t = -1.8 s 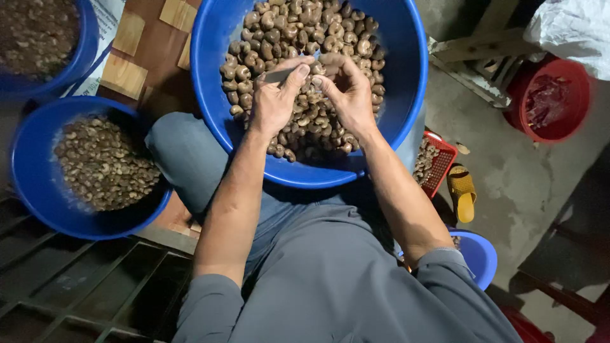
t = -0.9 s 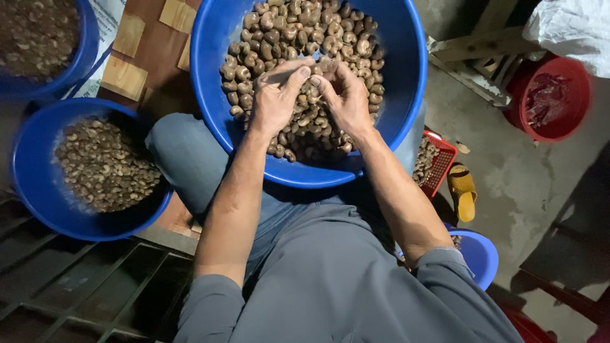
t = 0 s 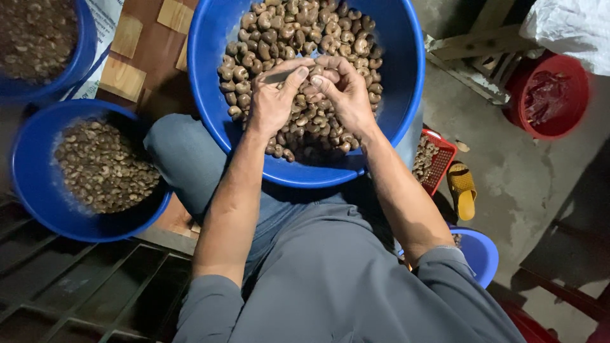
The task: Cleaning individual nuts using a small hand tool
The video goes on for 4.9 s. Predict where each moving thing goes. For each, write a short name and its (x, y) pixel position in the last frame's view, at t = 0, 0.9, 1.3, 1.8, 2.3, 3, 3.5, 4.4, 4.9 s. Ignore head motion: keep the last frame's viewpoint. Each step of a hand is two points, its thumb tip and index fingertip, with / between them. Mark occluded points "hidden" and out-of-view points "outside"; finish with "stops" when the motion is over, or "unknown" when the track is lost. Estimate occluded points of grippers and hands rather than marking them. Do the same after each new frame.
handful of cashew nuts: (317, 72) (321, 71) (459, 114) (454, 246) hidden hidden hidden hidden hidden
right hand: (315, 79)/(316, 61) (317, 80)/(326, 65) (448, 106)/(467, 105) (464, 235)/(472, 246) (499, 164)/(504, 162) (328, 89)/(315, 72) (314, 71)/(311, 57) (305, 80)/(310, 53) (307, 80)/(313, 58)

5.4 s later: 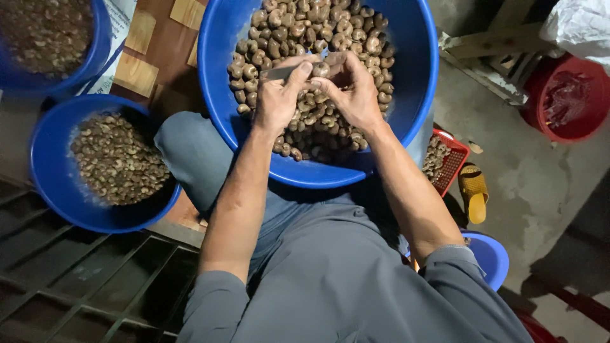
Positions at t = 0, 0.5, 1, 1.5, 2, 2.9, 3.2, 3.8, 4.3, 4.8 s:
handful of cashew nuts: (321, 70) (324, 66) (320, 70) (323, 69) (329, 68) (328, 70) (435, 117) (459, 249) hidden hidden
right hand: (312, 82)/(326, 68) (318, 77)/(324, 58) (314, 82)/(321, 64) (321, 79)/(320, 63) (334, 71)/(321, 62) (334, 71)/(324, 67) (449, 95)/(445, 90) (470, 238)/(464, 243) (460, 120)/(461, 109) (322, 104)/(316, 92)

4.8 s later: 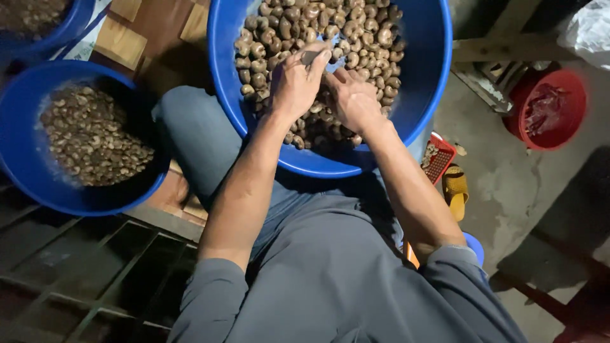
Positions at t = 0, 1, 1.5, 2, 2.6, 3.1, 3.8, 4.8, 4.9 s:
handful of cashew nuts: (334, 81) (343, 66) (345, 64) (344, 63) (348, 63) (347, 60) (350, 63) (353, 55) (351, 55)
left hand: (324, 54)/(330, 45) (336, 64)/(344, 55) (337, 60)/(344, 52) (335, 60)/(341, 52) (335, 63)/(343, 54) (334, 56)/(343, 49) (339, 63)/(346, 53) (341, 57)/(349, 47) (337, 52)/(346, 42)
right hand: (332, 93)/(327, 80) (344, 68)/(340, 46) (339, 72)/(345, 44) (339, 72)/(347, 47) (339, 72)/(349, 53) (341, 71)/(351, 53) (343, 69)/(355, 46) (353, 64)/(350, 43) (355, 67)/(349, 43)

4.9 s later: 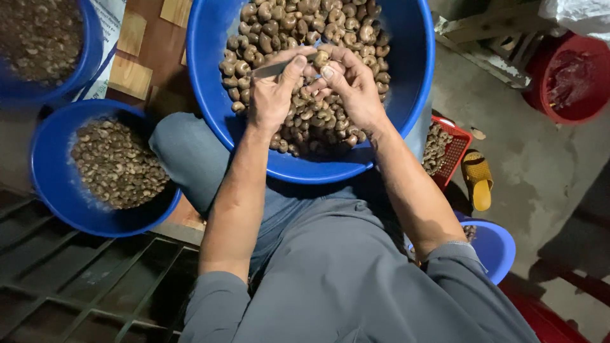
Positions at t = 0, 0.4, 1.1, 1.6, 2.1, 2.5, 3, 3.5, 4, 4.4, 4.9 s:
small flat metal blade: (273, 70) (281, 74) (277, 72) (279, 73) (278, 69) (281, 70) (285, 71) (285, 70) (280, 69) (275, 70) (270, 70)
handful of cashew nuts: (321, 61) (321, 62) (321, 62) (324, 66) (484, 122) (470, 232) hidden hidden hidden hidden hidden
handful of cashew nuts: hidden hidden hidden hidden hidden hidden hidden (331, 85) (330, 78) (315, 61) (313, 65)
right hand: (324, 73)/(319, 49) (326, 72)/(319, 49) (328, 68)/(319, 48) (326, 67)/(318, 50) (477, 106)/(487, 106) (486, 224)/(485, 227) (511, 149)/(508, 145) (323, 102)/(327, 94) (320, 81)/(321, 76) (312, 63)/(304, 58) (316, 70)/(318, 64)

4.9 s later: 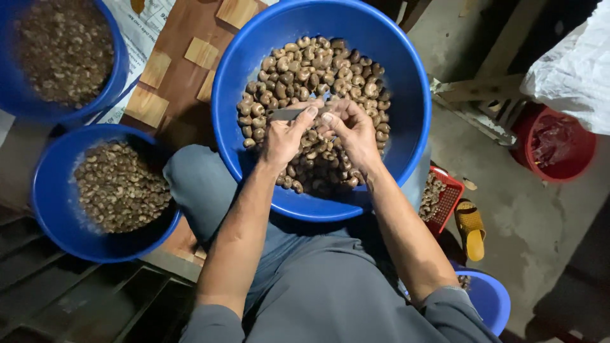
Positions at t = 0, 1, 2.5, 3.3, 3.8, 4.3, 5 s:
handful of cashew nuts: (325, 111) (326, 118) (331, 117) (430, 147) (463, 275) hidden hidden
left hand: (318, 107)/(323, 101) (319, 111)/(323, 105) (320, 113)/(327, 107) (305, 105)/(312, 98) (310, 111)/(315, 103) (315, 115)/(321, 109) (309, 111)/(315, 105)
right hand: (328, 116)/(329, 110) (319, 122)/(329, 114) (320, 120)/(330, 126) (433, 139)/(436, 131) (478, 268)/(471, 271) (492, 229)/(514, 229) (335, 118)/(342, 97)

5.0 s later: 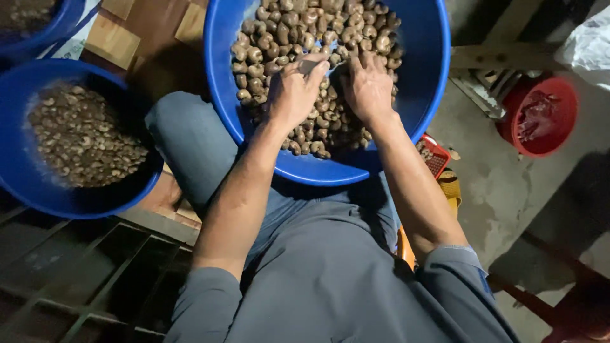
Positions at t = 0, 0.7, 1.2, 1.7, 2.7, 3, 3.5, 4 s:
small flat metal blade: (309, 67) (298, 62) (302, 64) (303, 65) (299, 60) (301, 63) stops
handful of cashew nuts: (354, 64) (337, 59) (342, 59) (342, 61) (341, 57) (342, 58) (344, 60) (347, 61)
left hand: (321, 64)/(326, 58) (323, 56)/(330, 48) (327, 58)/(334, 50) (329, 60)/(336, 52) (327, 54)/(335, 46) (329, 58)/(335, 46) (330, 57)/(338, 47) (335, 58)/(345, 50)
right hand: (343, 75)/(353, 51) (342, 58)/(343, 51) (334, 64)/(342, 52) (334, 65)/(345, 58) (338, 62)/(344, 62) (335, 65)/(338, 61) (337, 67)/(338, 49) (341, 67)/(344, 48)

